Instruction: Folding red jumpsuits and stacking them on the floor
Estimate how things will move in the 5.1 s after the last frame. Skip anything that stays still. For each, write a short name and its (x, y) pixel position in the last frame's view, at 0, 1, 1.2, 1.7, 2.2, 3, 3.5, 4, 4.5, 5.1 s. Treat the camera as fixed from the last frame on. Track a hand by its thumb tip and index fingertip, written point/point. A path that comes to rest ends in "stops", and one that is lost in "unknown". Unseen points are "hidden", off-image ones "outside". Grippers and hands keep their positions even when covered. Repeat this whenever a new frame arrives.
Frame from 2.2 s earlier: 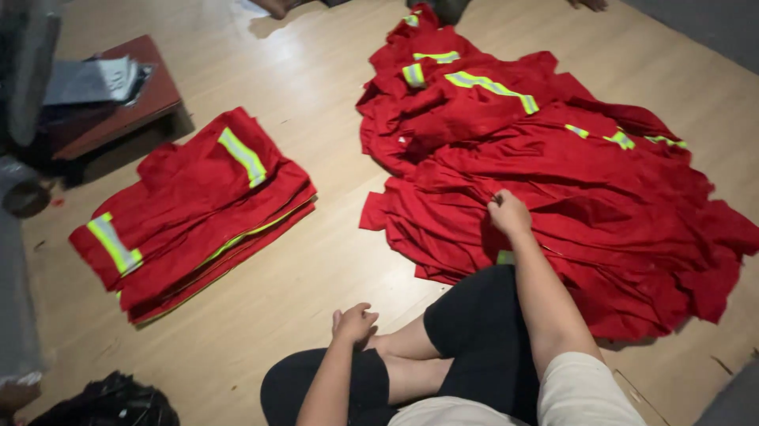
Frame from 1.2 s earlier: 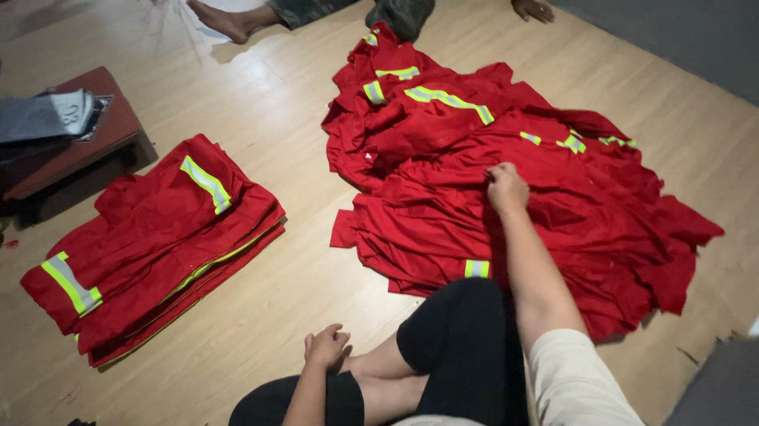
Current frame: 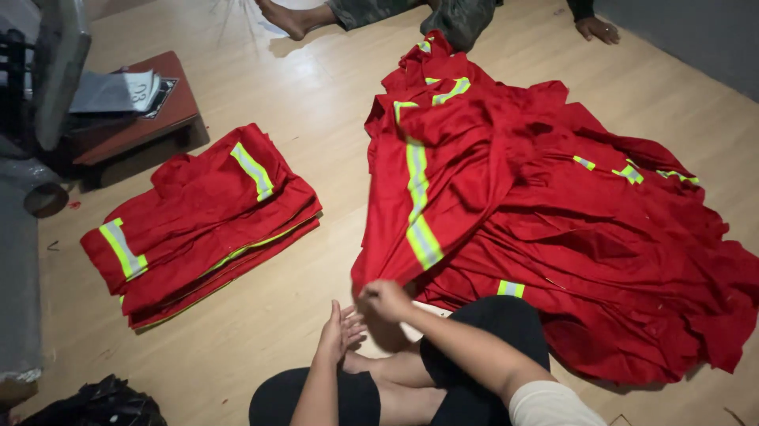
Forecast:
red jumpsuit with reflective stripes: (463, 183) (381, 223) (380, 223) (385, 235) (369, 259) (350, 270) (345, 284) (351, 284) (384, 274) (370, 282)
left hand: (334, 301)/(356, 305) (314, 310)/(301, 308) (347, 320)/(336, 311) (349, 322)/(342, 312) (359, 333)/(349, 315) (329, 317)/(312, 291) (267, 317)/(298, 291) (304, 275)/(312, 249) (364, 314)/(351, 292) (372, 328)/(373, 301)
right hand: (366, 298)/(360, 298) (402, 282)/(397, 273) (400, 274)/(388, 265) (374, 297)/(371, 296) (367, 373)/(362, 377) (351, 321)/(345, 324) (360, 364)/(349, 322) (355, 340)/(363, 303) (473, 240)/(502, 236) (378, 289)/(378, 287)

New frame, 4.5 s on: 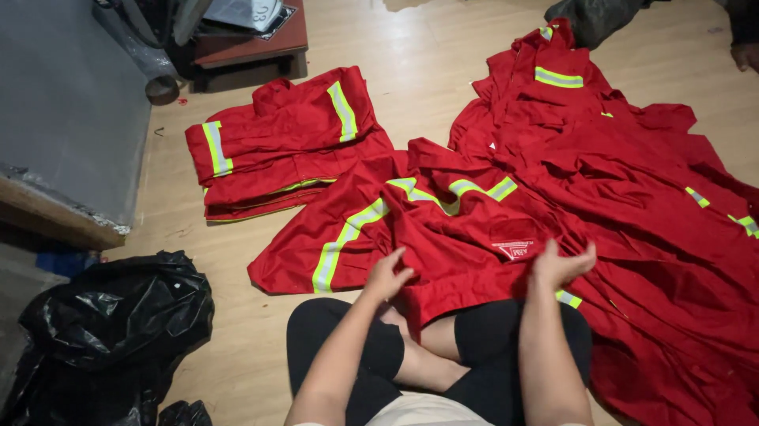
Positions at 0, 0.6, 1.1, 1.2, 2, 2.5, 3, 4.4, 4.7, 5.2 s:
red jumpsuit with reflective stripes: (448, 239) (434, 241) (431, 247) (431, 246) (423, 249) stops
left hand: (413, 272)/(406, 249) (419, 286)/(429, 261) (412, 288)/(398, 256) (408, 277)/(393, 250) (397, 271)/(396, 274) (382, 251)/(379, 249) (400, 264)/(402, 257) (390, 257)/(390, 254) (383, 258)/(387, 251) (353, 250)/(361, 251)
right hand: (545, 237)/(578, 241) (432, 255)/(432, 253) (487, 235)/(491, 229) (475, 236)/(481, 228) (410, 265)/(408, 252) (416, 253)/(417, 245) (437, 285)/(439, 292) (396, 289)/(396, 288) (405, 267)/(409, 259) (391, 311)/(397, 309)

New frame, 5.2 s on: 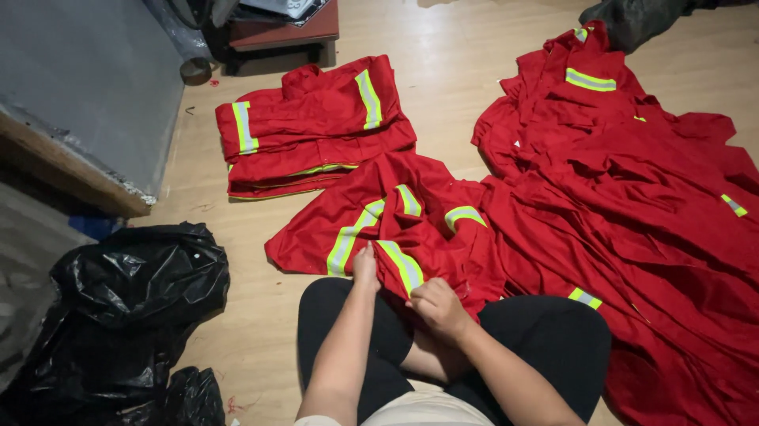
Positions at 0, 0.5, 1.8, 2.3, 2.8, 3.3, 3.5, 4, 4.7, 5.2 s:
left hand: (369, 242)/(377, 244) (394, 242)/(398, 259) (429, 283)/(420, 284) (426, 283)/(419, 271) (405, 253)/(404, 254) (429, 275)/(431, 273) (422, 261)/(427, 261) (449, 277)/(449, 275) (418, 246)/(415, 256) (385, 229)/(383, 236)
right hand: (403, 302)/(410, 301) (443, 258)/(443, 251) (456, 243)/(463, 240) (427, 287)/(433, 282) (443, 254)/(438, 258) (443, 251)/(440, 254) (464, 238)/(460, 240) (447, 259)/(441, 251) (438, 270)/(432, 260) (516, 234)/(513, 229)

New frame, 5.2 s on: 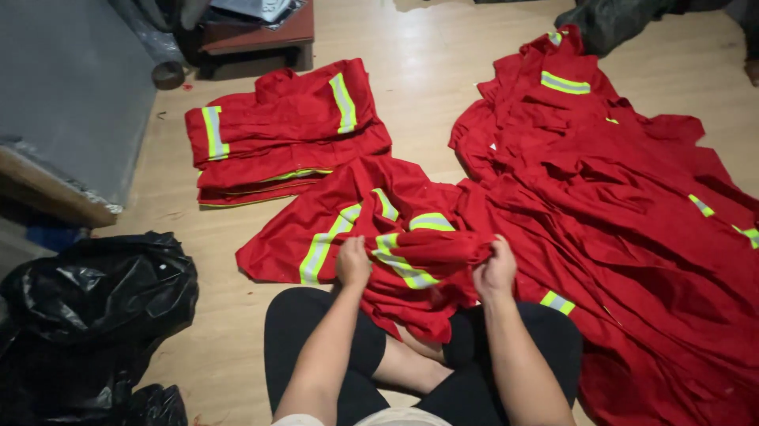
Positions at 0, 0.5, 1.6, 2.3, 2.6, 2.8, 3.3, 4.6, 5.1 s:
left hand: (361, 237)/(359, 244) (410, 267)/(410, 260) (406, 260)/(405, 260) (388, 266)/(396, 260) (366, 247)/(369, 242) (363, 246)/(366, 241) (416, 263)/(408, 252) (404, 266)/(411, 253) (381, 267)/(390, 263)
right hand: (491, 241)/(488, 236) (435, 248)/(435, 247) (420, 263)/(420, 261) (414, 272)/(416, 273) (429, 263)/(428, 259) (418, 269)/(417, 266) (424, 255)/(435, 262) (419, 269)/(422, 257) (446, 252)/(441, 259)

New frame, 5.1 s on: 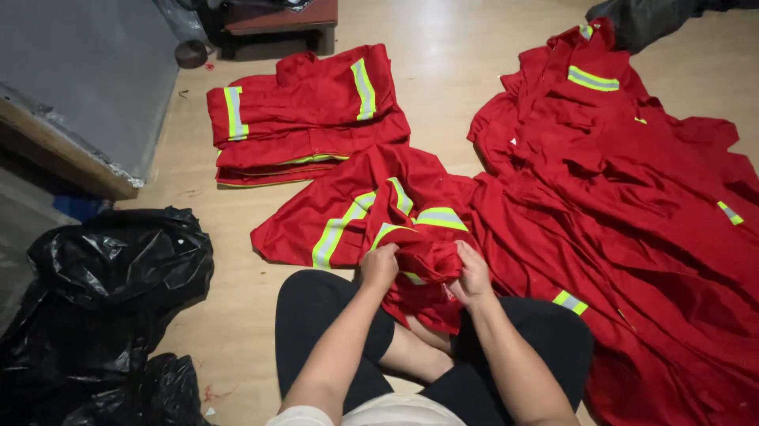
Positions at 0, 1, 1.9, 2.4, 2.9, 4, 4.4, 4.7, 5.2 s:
left hand: (392, 255)/(401, 252) (420, 262)/(417, 257) (414, 271)/(405, 237) (386, 262)/(390, 242) (391, 242)/(391, 239) (390, 260)/(393, 251) (383, 261)/(392, 240) (378, 255)/(387, 241) (381, 261)/(390, 242)
right hand: (457, 244)/(453, 250) (448, 240)/(446, 236) (426, 261)/(427, 260) (455, 241)/(454, 240) (439, 248)/(437, 246) (453, 246)/(448, 244) (439, 253)/(453, 233) (479, 232)/(478, 232) (417, 262)/(415, 250)

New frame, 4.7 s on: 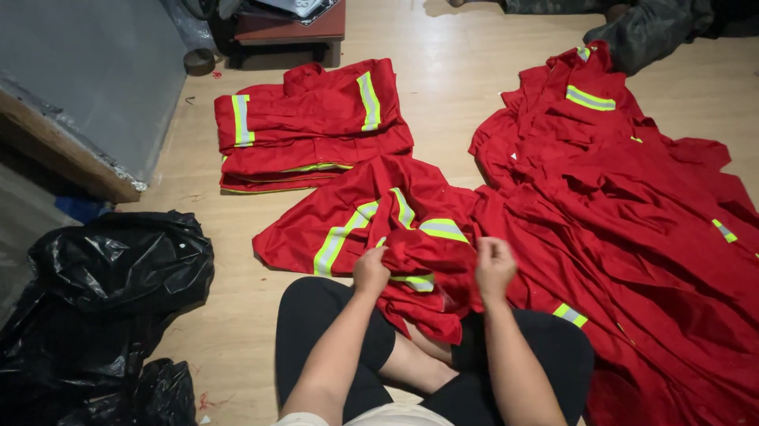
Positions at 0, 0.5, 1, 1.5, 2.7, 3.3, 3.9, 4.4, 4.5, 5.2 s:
red jumpsuit with reflective stripes: (425, 248) (424, 247) (426, 245) (427, 243) (427, 246) (430, 245) (443, 240) (444, 239) (443, 241) (433, 247)
left hand: (380, 261)/(389, 247) (383, 266)/(392, 248) (383, 261)/(391, 244) (395, 265)/(400, 254) (411, 265)/(397, 244) (411, 266)/(415, 259) (413, 278)/(408, 253) (397, 267)/(400, 255) (399, 264)/(401, 257) (373, 253)/(362, 234)
right hand: (482, 240)/(481, 240) (419, 268)/(418, 256) (445, 251)/(442, 250) (475, 244)/(470, 237) (445, 259)/(445, 246) (410, 284)/(415, 248) (531, 252)/(536, 247) (497, 249)/(495, 226) (458, 253)/(451, 236) (400, 320)/(410, 306)

